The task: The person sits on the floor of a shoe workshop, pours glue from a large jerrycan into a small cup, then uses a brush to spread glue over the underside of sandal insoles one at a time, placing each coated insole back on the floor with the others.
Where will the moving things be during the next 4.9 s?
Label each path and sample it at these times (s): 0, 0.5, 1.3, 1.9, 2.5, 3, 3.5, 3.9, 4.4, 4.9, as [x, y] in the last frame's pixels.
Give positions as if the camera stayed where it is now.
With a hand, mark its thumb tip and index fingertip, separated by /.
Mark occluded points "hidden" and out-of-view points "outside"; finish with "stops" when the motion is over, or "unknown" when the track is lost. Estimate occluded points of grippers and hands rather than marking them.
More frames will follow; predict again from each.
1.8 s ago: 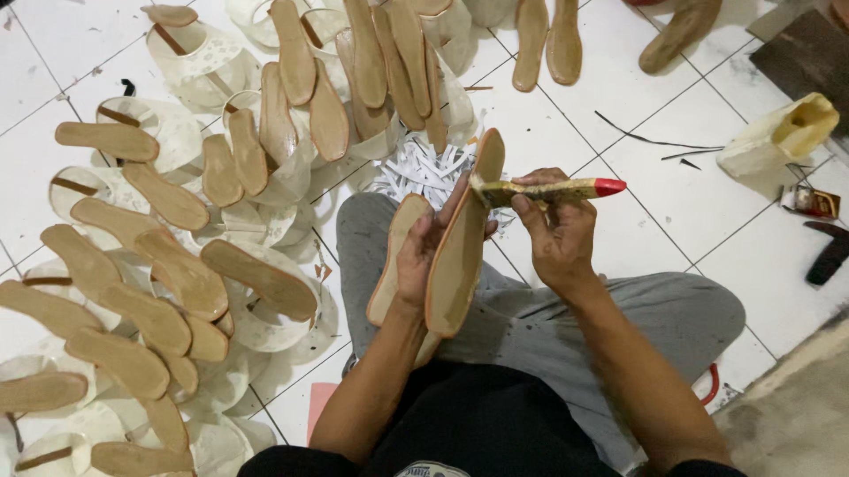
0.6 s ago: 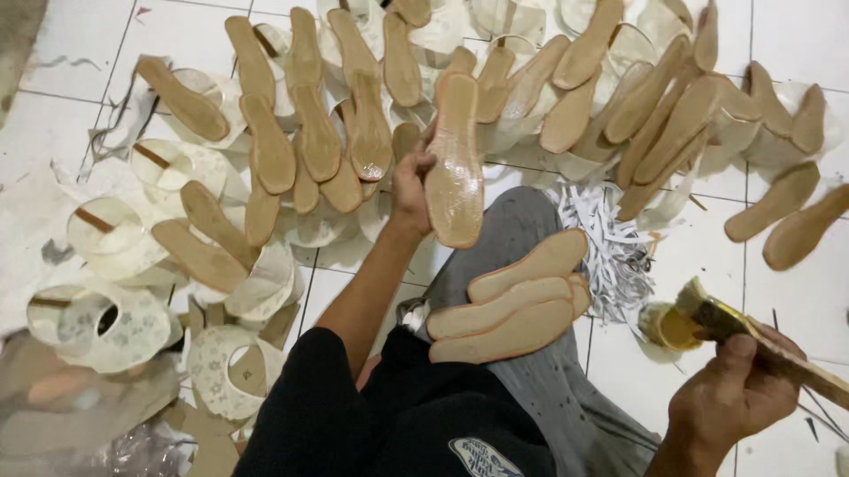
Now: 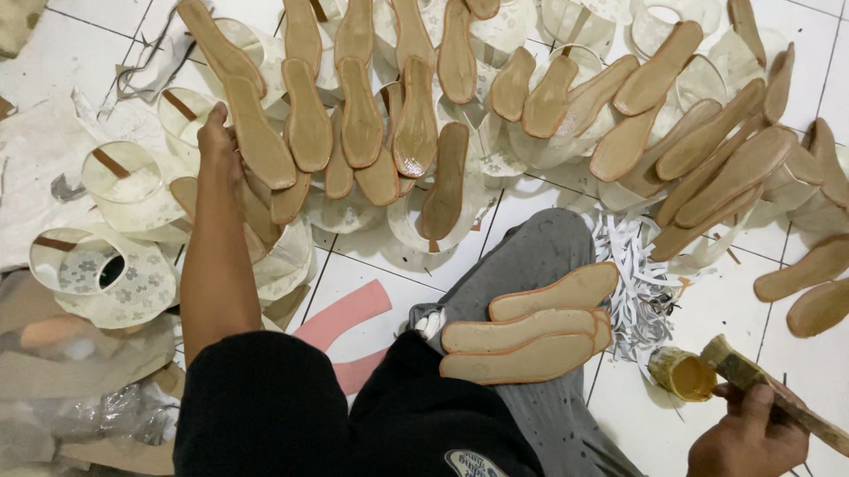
glue brush with red-tipped handle: [776, 394] [767, 446] [720, 403] [844, 468] [698, 423] [654, 407] [724, 403] [721, 400] outside [693, 401]
tan sandal insole: [517, 362] [517, 362] [509, 324] [692, 380] [707, 344] [651, 287] [633, 233] [613, 299] [699, 383] [687, 352]
left hand: [221, 93]/[239, 101] [443, 221]/[456, 196] [513, 322]/[523, 296] [675, 346]/[703, 324] [672, 293]/[723, 293] [633, 267]/[668, 242] [562, 217]/[614, 222] [565, 254]/[612, 269] [643, 334]/[703, 338] [640, 282]/[684, 316]
right hand: [762, 396]/[757, 384] [746, 429]/[743, 423] [696, 389]/[705, 394] [805, 443]/[808, 430] [659, 403]/[674, 391] [629, 403]/[635, 390] [711, 392]/[716, 392] [694, 392]/[702, 396] [842, 442]/outside [659, 388]/[678, 376]

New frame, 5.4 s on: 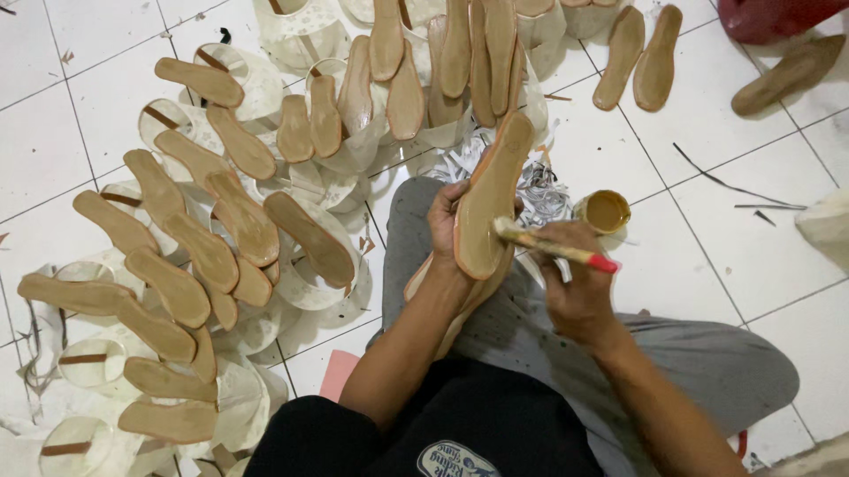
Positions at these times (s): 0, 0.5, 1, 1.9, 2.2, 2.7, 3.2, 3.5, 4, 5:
glue brush with red-tipped handle: [557, 248] [591, 190] [613, 159] [605, 136] [621, 150] [689, 210] [617, 216] [633, 223] [671, 193] [668, 210]
tan sandal insole: [492, 195] [342, 177] [154, 378] [100, 443] [85, 436] stops
tan sandal insole: [450, 296] [450, 296] [450, 296] [450, 296] [450, 296] [458, 288] [443, 297] [447, 253] [531, 260] [476, 202]
left hand: [454, 188]/[492, 160] [314, 205]/[325, 174] [108, 393]/[119, 370] [59, 466]/[68, 455] [119, 406]/[73, 411] [451, 293]/[442, 267] [440, 283]/[437, 255] [427, 233]/[454, 219] [527, 230]/[553, 201] [457, 186]/[491, 174]
right hand: [531, 267]/[530, 250] [567, 205]/[565, 197] [612, 170]/[602, 166] [608, 140]/[604, 125] [606, 147]/[604, 142] [666, 206]/[667, 204] [609, 222]/[615, 216] [618, 231]/[626, 230] [637, 199]/[635, 190] [624, 218]/[622, 211]

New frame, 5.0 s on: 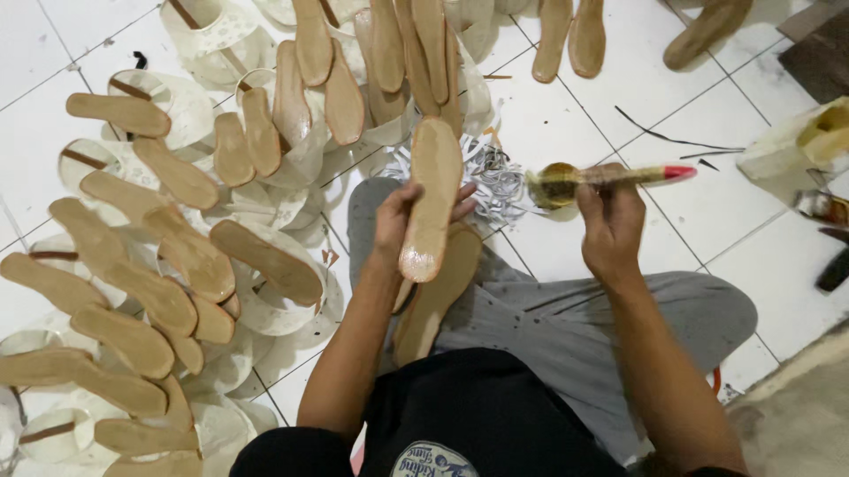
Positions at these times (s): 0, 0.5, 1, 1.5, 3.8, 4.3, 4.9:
glue brush with red-tipped handle: [614, 178] [591, 174] [618, 153] [517, 228] hidden [633, 179] [601, 180]
tan sandal insole: [430, 199] [405, 246] [469, 248] [474, 216] outside hidden hidden
tan sandal insole: [418, 235] [418, 235] [418, 235] [418, 235] [418, 235] [421, 235] [377, 249]
left hand: [409, 184]/[441, 166] [345, 220]/[399, 188] [439, 247]/[472, 197] [417, 195]/[477, 170] [186, 459]/outside [411, 261]/[399, 239] [373, 267]/[363, 201]
right hand: [575, 192]/[573, 185] [573, 187]/[579, 183] [588, 163]/[586, 151] [496, 243]/[491, 227] unknown

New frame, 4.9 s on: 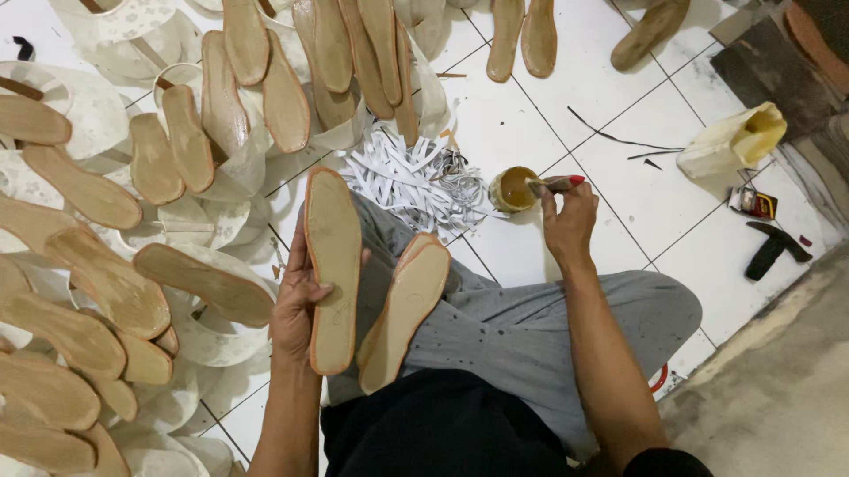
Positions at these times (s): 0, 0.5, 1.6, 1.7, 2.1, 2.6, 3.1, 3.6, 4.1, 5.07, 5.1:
glue brush with red-tipped handle: [557, 183] [602, 181] [510, 284] [486, 300] [540, 253] [532, 182] [579, 176] [486, 239] [475, 307] hidden hidden
tan sandal insole: [332, 270] [436, 258] [392, 205] [385, 202] [382, 204] [353, 253] [415, 244] [435, 229] [387, 223] outside outside
left hand: [328, 290]/[313, 216] [423, 252]/[442, 188] [374, 197]/[368, 139] [368, 190]/[368, 134] [363, 194]/[385, 152] [277, 236]/[333, 192] [376, 244]/[419, 194] [366, 205]/[433, 177] [355, 205]/[401, 185] outside outside
right hand: [537, 193]/[541, 191] [571, 189]/[567, 177] [471, 301]/[466, 291] [462, 298]/[456, 288] [505, 257]/[498, 251] [523, 193]/[531, 189] [550, 186]/[546, 176] [458, 251]/[455, 234] [444, 308]/[429, 297] unknown

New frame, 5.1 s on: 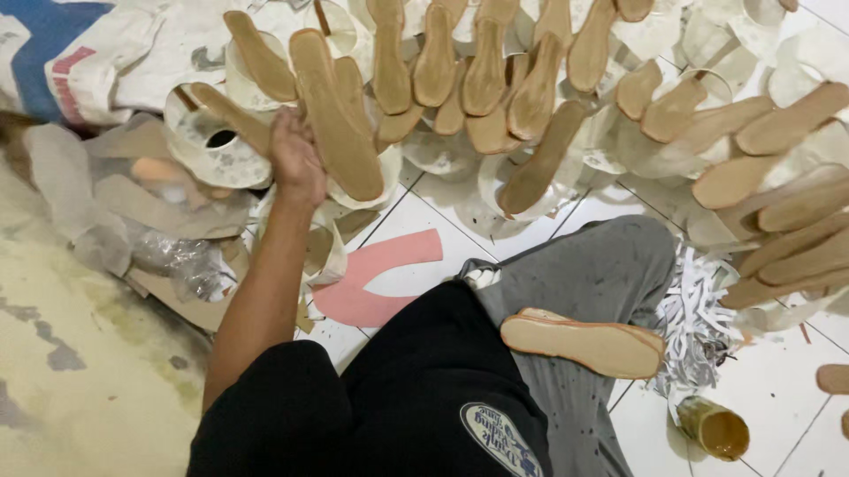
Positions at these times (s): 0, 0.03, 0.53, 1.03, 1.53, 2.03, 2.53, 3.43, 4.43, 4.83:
glue brush with red-tipped handle: hidden hidden hidden hidden outside [709, 447] [727, 476] [699, 430] [713, 445] outside
tan sandal insole: [334, 117] [312, 121] [217, 178] [203, 156] stops
tan sandal insole: [581, 344] [581, 344] [581, 344] [581, 344] [591, 346] [591, 312] [652, 321] [752, 371] [718, 277] [684, 325]
left hand: [279, 108]/[308, 96] [258, 113]/[287, 101] [167, 152]/[190, 140] [378, 186]/[373, 155] [554, 349]/[587, 319] [569, 305]/[594, 281] [637, 291]/[668, 287] [727, 328]/[781, 332] [668, 211]/[719, 244] [652, 292]/[695, 296]

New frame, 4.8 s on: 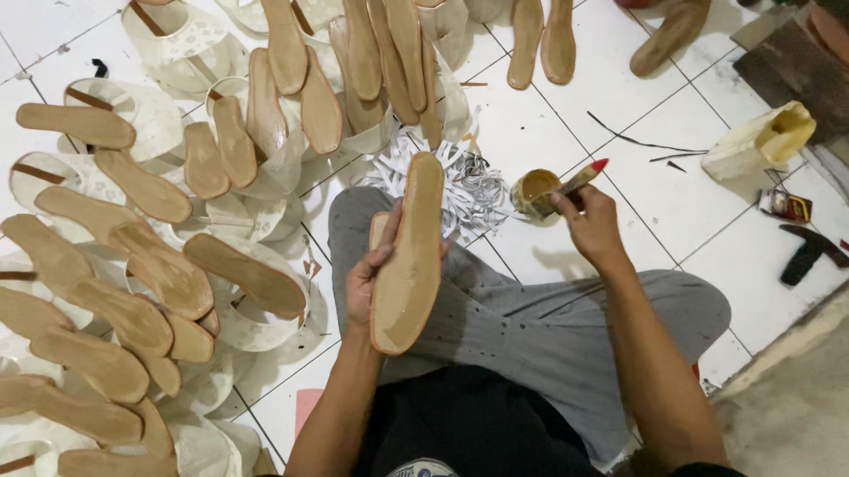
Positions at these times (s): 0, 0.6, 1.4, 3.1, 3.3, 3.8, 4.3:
glue brush with red-tipped handle: [570, 186] [504, 226] [469, 271] [626, 143] [665, 159] [566, 191] [570, 197]
tan sandal insole: [407, 254] [443, 241] [402, 209] outside outside hidden hidden
tan sandal insole: [379, 252] [379, 252] [379, 252] [379, 252] [379, 252] [401, 286] [393, 266]
left hand: [384, 250]/[403, 203] [403, 216]/[451, 182] [379, 208]/[385, 157] [233, 470]/[205, 473] [316, 329]/[301, 312] [402, 285]/[379, 251] [369, 253]/[390, 211]
right hand: [551, 197]/[558, 195] [481, 236]/[477, 220] [450, 276]/[445, 260] [640, 136]/[638, 133] [653, 159]/[651, 152] [554, 198]/[559, 194] [557, 205]/[567, 201]

